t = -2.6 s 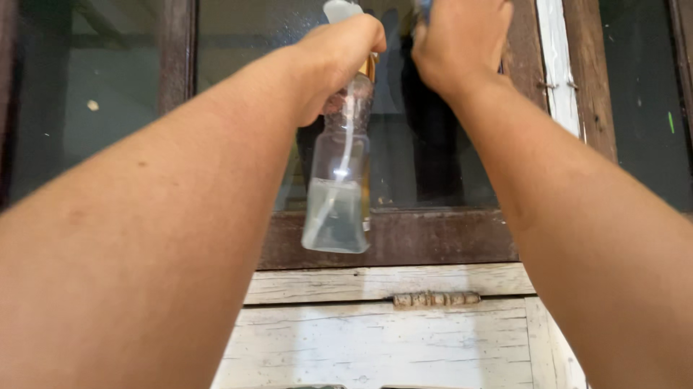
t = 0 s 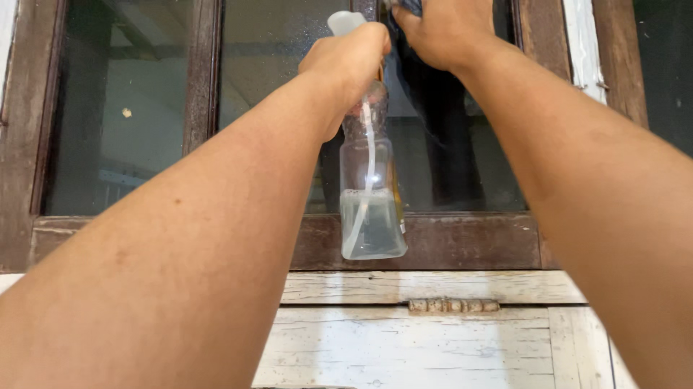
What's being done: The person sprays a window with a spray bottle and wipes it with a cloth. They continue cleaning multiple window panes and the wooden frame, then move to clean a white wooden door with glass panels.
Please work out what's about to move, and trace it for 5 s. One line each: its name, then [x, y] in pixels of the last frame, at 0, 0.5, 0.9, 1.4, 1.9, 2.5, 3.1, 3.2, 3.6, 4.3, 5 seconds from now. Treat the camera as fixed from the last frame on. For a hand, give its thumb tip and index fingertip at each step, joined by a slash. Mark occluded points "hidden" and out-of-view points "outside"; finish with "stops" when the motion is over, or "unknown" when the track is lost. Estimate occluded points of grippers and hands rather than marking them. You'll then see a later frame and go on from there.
clear plastic spray bottle: [366, 153] [349, 182] [356, 186] [347, 200] [340, 192] [344, 185] [339, 183] [336, 188] [345, 187] [353, 191] [358, 195]
blue patterned cloth: hidden [395, 136] [411, 80] [458, 166] [393, 178] [396, 173] [384, 172] [449, 170] [473, 87] [396, 149] [448, 97]
left hand: [383, 42]/[376, 70] [368, 78]/[366, 105] [378, 80]/[370, 111] [368, 97]/[359, 122] [361, 92]/[353, 114] [371, 81]/[361, 102] [368, 79]/[357, 101] [364, 84]/[353, 107] [373, 84]/[361, 108] [376, 86]/[366, 109] [380, 92]/[364, 108]

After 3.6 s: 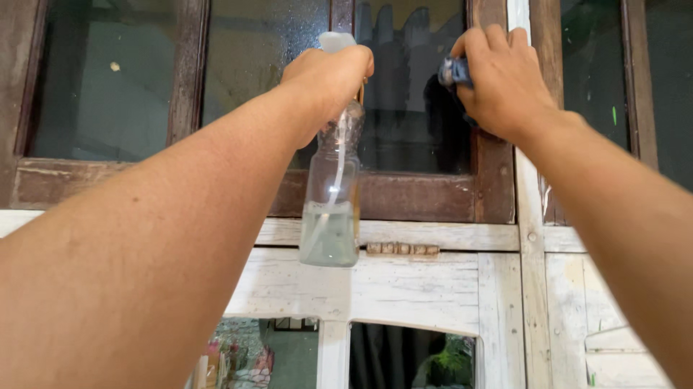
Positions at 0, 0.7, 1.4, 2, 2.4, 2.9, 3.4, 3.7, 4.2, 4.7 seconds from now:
clear plastic spray bottle: [336, 162] [343, 167] [347, 170] [359, 150] [342, 150] [362, 103] [358, 99] [362, 106] [373, 107] [362, 112]
blue patterned cloth: [456, 72] [383, 128] [433, 81] [405, 107] [428, 32] outside outside outside outside outside
left hand: [366, 64]/[352, 87] [368, 67]/[357, 89] [372, 73]/[354, 87] [379, 59]/[365, 78] [374, 56]/[361, 81] outside/[355, 13] outside/[359, 6] outside/[355, 7] outside/[364, 4] [384, 2]/[357, 11]
right hand: [462, 96]/[453, 60] [393, 144]/[391, 99] [423, 108]/[428, 60] [414, 131]/[415, 87] [424, 64]/[436, 25] [426, 41]/outside [414, 8]/outside [469, 5]/outside outside outside

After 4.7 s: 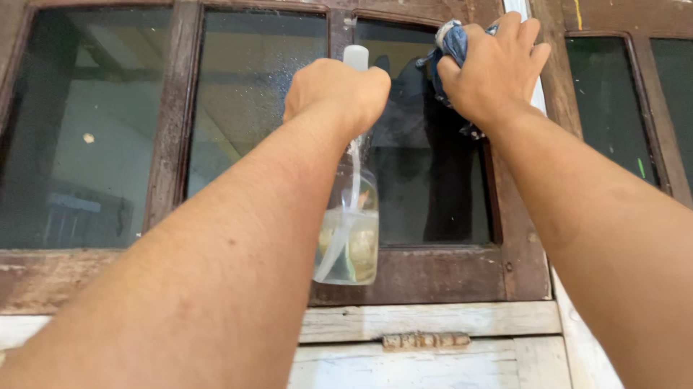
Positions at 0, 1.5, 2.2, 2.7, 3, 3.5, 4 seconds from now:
clear plastic spray bottle: [353, 178] [315, 217] [309, 221] [300, 217] [293, 193] [309, 204] [286, 188]
blue patterned cloth: [453, 48] [362, 192] [440, 182] [422, 135] [342, 142] [352, 98] [369, 49]
left hand: [369, 83]/[345, 89] [333, 115]/[308, 128] [339, 118]/[324, 138] [330, 107]/[308, 123] [321, 85]/[306, 103] [329, 94]/[305, 111] [316, 81]/[298, 99]
right hand: [445, 66]/[465, 44] [368, 216]/[351, 190] [440, 205]/[420, 186] [418, 148]/[413, 122] [353, 172]/[354, 123] [361, 119]/[367, 80] [384, 68]/[383, 30]

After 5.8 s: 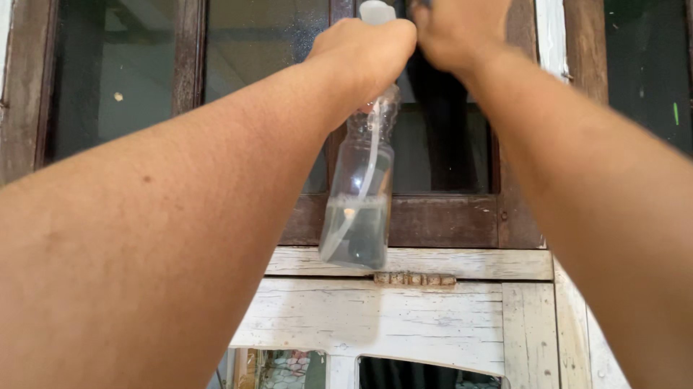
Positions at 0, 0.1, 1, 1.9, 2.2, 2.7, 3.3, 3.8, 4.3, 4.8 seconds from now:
clear plastic spray bottle: [366, 151] [359, 155] [318, 165] [272, 166] [272, 166] [281, 166] [295, 158] [303, 157] [307, 117] [320, 41]
blue patterned cloth: hidden hidden [421, 103] [360, 27] [342, 151] [344, 107] [358, 14] [359, 51] [346, 103] outside
left hand: [398, 40]/[380, 62] [390, 36]/[375, 64] [370, 70]/[363, 83] [299, 86]/[293, 91] [305, 75]/[297, 83] [309, 74]/[299, 83] [321, 65]/[305, 70] [327, 59]/[310, 63] [326, 26]/[312, 28] [354, 35]/[318, 21]

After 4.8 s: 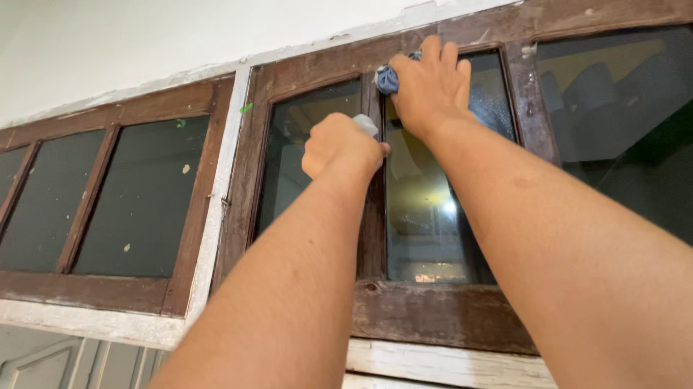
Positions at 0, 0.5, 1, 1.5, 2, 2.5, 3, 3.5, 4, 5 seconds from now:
clear plastic spray bottle: [357, 157] [359, 146] [349, 151] [292, 190] [254, 220] [248, 242] [321, 264] [326, 261] [320, 282] [311, 294]
blue patterned cloth: [390, 79] [430, 57] [452, 60] [435, 67] [382, 146] [368, 227] [375, 208] [373, 192] [374, 179] [408, 260]
left hand: [386, 151]/[356, 142] [379, 142]/[359, 133] [362, 141]/[351, 135] [351, 145]/[327, 129] [314, 171]/[299, 152] [309, 202]/[288, 181] [338, 202]/[327, 194] [343, 194]/[325, 190] [340, 214]/[326, 208] [335, 222]/[321, 213]
right hand: [397, 99]/[393, 70] [436, 77]/[454, 51] [448, 81]/[472, 55] [434, 90]/[453, 60] [384, 165]/[384, 136] [378, 248]/[369, 217] [394, 233]/[375, 195] [382, 209]/[369, 179] [387, 198]/[378, 165] [442, 271]/[395, 262]

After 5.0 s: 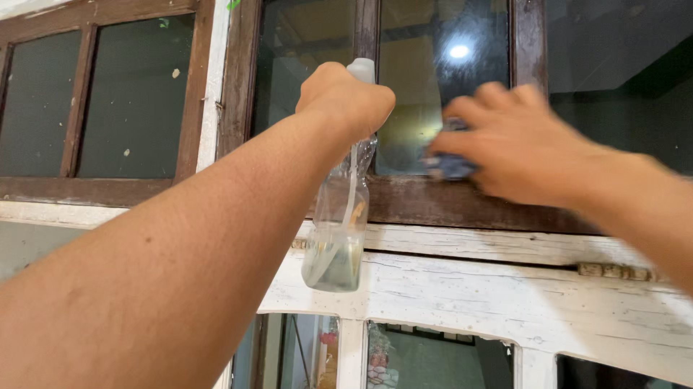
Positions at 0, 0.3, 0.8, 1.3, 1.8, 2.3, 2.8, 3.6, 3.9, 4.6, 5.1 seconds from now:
clear plastic spray bottle: [344, 186] [341, 188] [337, 177] [357, 159] [375, 131] [364, 123] [385, 130] [389, 117] [391, 118] [394, 132] [392, 133]
blue patterned cloth: [452, 157] [441, 163] [384, 158] [472, 21] [456, 6] outside outside [457, 116] outside outside outside
left hand: [373, 108]/[357, 99] [375, 111]/[359, 101] [364, 97]/[347, 93] [383, 78]/[365, 68] [399, 41]/[387, 38] [393, 35]/[379, 34] [417, 33]/[390, 29] [421, 19]/[394, 12] [427, 19]/[400, 8] [437, 28]/[405, 19] [441, 28]/[410, 26]
right hand: [490, 169]/[437, 158] [481, 163]/[424, 155] [422, 162]/[380, 147] [491, 40]/outside [465, 30]/outside outside outside [467, 155]/[478, 96] outside [493, 24]/outside outside

